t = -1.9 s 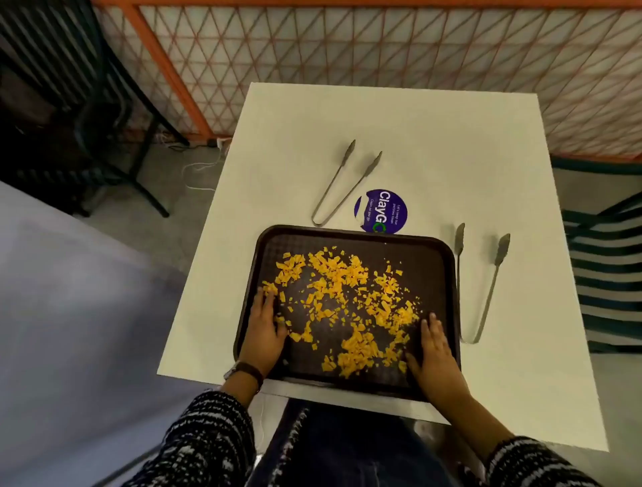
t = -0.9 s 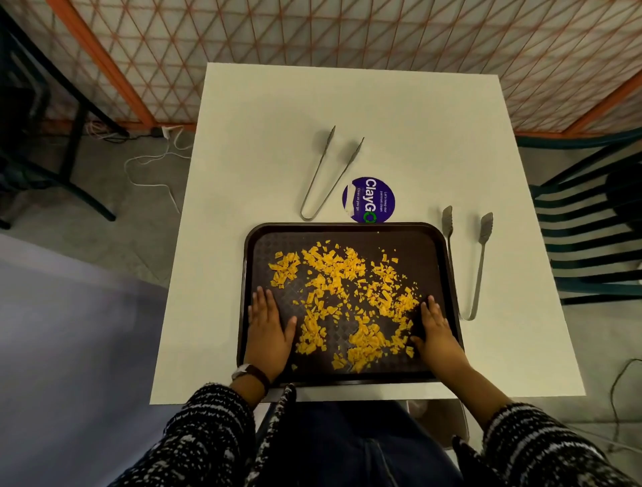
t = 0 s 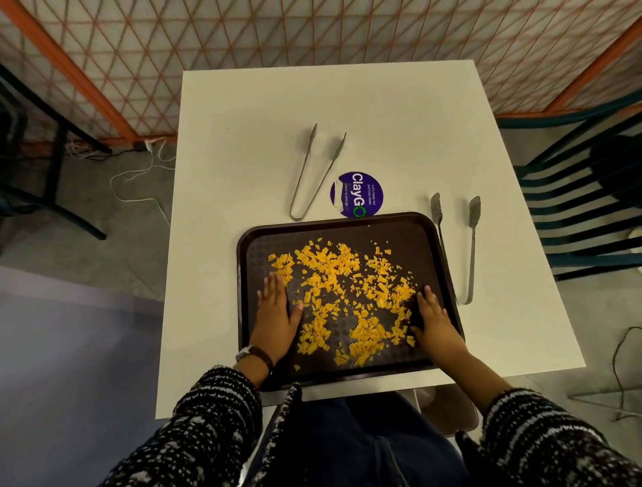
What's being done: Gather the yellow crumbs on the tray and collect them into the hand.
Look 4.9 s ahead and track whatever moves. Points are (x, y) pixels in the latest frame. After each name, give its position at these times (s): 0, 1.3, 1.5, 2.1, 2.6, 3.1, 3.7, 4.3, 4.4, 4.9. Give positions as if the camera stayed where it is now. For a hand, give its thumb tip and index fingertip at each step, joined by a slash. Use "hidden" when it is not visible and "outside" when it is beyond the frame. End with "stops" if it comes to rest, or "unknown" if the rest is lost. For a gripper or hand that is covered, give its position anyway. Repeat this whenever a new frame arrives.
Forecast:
yellow crumbs: (346, 298) (338, 298) (337, 298) (336, 295) (347, 295) (343, 296) (340, 296) (342, 298) (341, 297) (333, 296)
left hand: (302, 300)/(278, 272) (299, 314)/(279, 286) (297, 316)/(277, 288) (287, 276)/(265, 251) (330, 314)/(313, 280) (303, 311)/(282, 281) (305, 305)/(284, 277) (310, 303)/(291, 275) (311, 301)/(292, 273) (316, 282)/(303, 254)
right hand: (414, 325)/(420, 289) (390, 296)/(408, 269) (384, 296)/(404, 270) (384, 321)/(398, 290) (392, 320)/(410, 293) (372, 282)/(390, 256) (378, 255)/(389, 232) (365, 269)/(375, 241) (367, 255)/(380, 229) (352, 306)/(354, 273)

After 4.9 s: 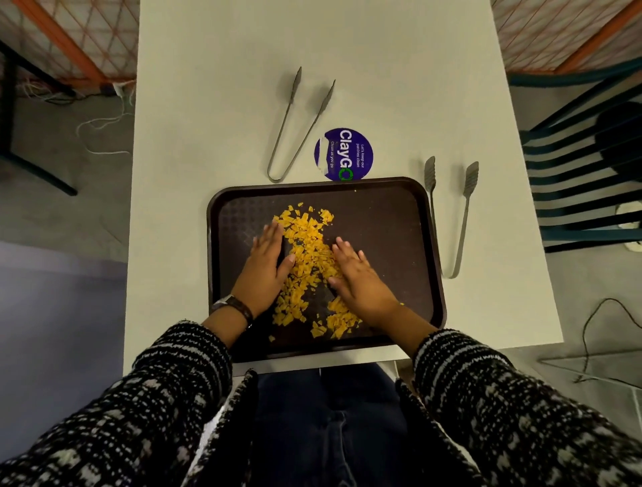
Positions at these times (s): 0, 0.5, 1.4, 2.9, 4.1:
yellow crumbs: (311, 267) (324, 277) (303, 291) stops
left hand: (293, 252)/(279, 220) (316, 249)/(309, 217) (279, 262)/(268, 232) (264, 266)/(262, 240) (284, 268)/(271, 239)
right hand: (331, 278)/(336, 243) (355, 284)/(363, 251) (299, 271)/(293, 249) (315, 273)/(310, 238) (307, 277)/(301, 245)

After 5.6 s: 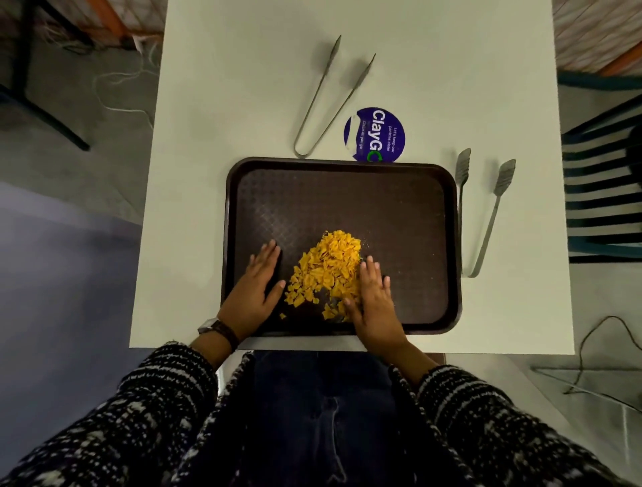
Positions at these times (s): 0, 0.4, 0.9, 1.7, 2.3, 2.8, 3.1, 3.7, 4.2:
yellow crumbs: (327, 271) (329, 273) (325, 275) (329, 272) (334, 268) (341, 265) (339, 265) (345, 262) (347, 251)
left hand: (286, 280)/(279, 244) (275, 286)/(266, 248) (270, 308)/(266, 268) (298, 313)/(282, 248) (324, 309)/(300, 231) (346, 295)/(311, 231) (328, 276)/(291, 240) (330, 259)/(312, 228) (343, 254)/(338, 227)
right hand: (345, 295)/(364, 261) (363, 318)/(362, 260) (349, 299)/(344, 242) (366, 318)/(378, 256) (358, 284)/(369, 224) (374, 305)/(391, 266) (365, 310)/(389, 270) (352, 284)/(380, 243) (343, 265)/(365, 244)

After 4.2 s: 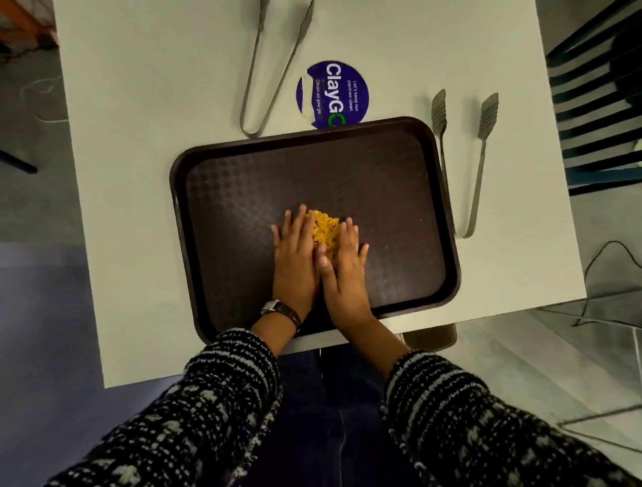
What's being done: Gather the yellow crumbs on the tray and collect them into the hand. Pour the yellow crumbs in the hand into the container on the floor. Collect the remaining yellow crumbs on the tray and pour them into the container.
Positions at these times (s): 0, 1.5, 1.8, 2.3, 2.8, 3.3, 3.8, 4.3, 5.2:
yellow crumbs: (324, 233) (325, 225) (375, 258) (490, 354) (466, 351) (441, 328) (318, 260) stops
left hand: (320, 238)/(310, 207) (313, 210)/(324, 194) (383, 260)/(399, 246) (518, 370)/(533, 360) (472, 345)/(478, 339) (439, 324)/(443, 322) (457, 328)/(459, 329) (516, 391)/(516, 377) (305, 347)/(317, 320)
right hand: (320, 252)/(342, 222) (344, 209)/(323, 199) (412, 255)/(395, 245) (536, 368)/(531, 363) (484, 345)/(471, 336) (451, 335)/(447, 335) (466, 334)/(452, 324) (539, 397)/(513, 391) (376, 327)/(352, 326)

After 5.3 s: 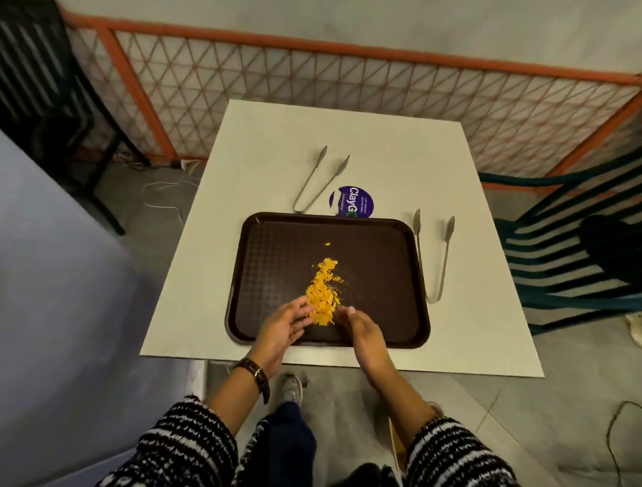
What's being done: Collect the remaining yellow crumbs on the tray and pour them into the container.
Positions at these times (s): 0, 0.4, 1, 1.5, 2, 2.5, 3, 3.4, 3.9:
yellow crumbs: (323, 294) (322, 293) (321, 305) (317, 305) (317, 304) (330, 308) (329, 300) (309, 298) (285, 293)
left hand: (299, 301)/(311, 296) (295, 279)/(306, 278) (274, 291)/(285, 283) (276, 285)/(286, 280) (282, 293)/(287, 287) (334, 319)/(340, 293) (323, 291)/(330, 287) (296, 280)/(302, 272) (274, 279)/(281, 270)
right hand: (348, 310)/(332, 311) (335, 276)/(331, 267) (314, 261)/(311, 245) (320, 269)/(313, 259) (330, 283)/(327, 268) (366, 302)/(364, 287) (348, 311)/(349, 293) (308, 318)/(325, 277) (293, 305)/(293, 290)

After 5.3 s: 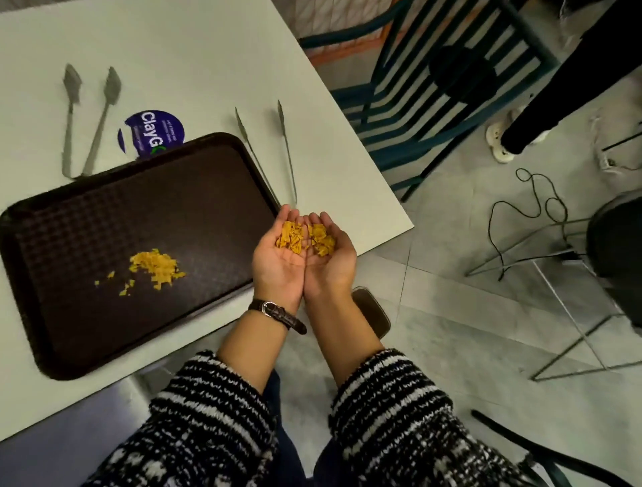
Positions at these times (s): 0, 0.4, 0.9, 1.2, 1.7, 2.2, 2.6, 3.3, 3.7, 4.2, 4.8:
yellow crumbs: (305, 238) (403, 313) (389, 325) (369, 320) (361, 324) (361, 324) (361, 324) (361, 324) (361, 324) (361, 324) (210, 296)
dark brown plastic tray: (140, 251) (140, 251) (140, 251) (140, 251) (140, 251) (140, 251) (140, 251) (140, 251) (140, 251) (178, 240) (185, 288)
left hand: (285, 219)/(292, 207) (394, 304)/(402, 292) (391, 318)/(390, 312) (380, 318)/(379, 309) (376, 302)/(374, 305) (380, 326)/(381, 333) (394, 353)/(395, 339) (214, 345)/(230, 324) (93, 295)/(119, 278) (76, 298)/(95, 281) (37, 352)/(56, 330)
right hand: (324, 225)/(316, 214) (421, 303)/(419, 298) (399, 324)/(397, 320) (394, 319)/(387, 321) (386, 310)/(377, 310) (405, 311)/(382, 315) (447, 323)/(427, 322) (284, 292)/(265, 288) (177, 246)/(175, 240) (176, 169)/(170, 155) (214, 195)/(213, 191)

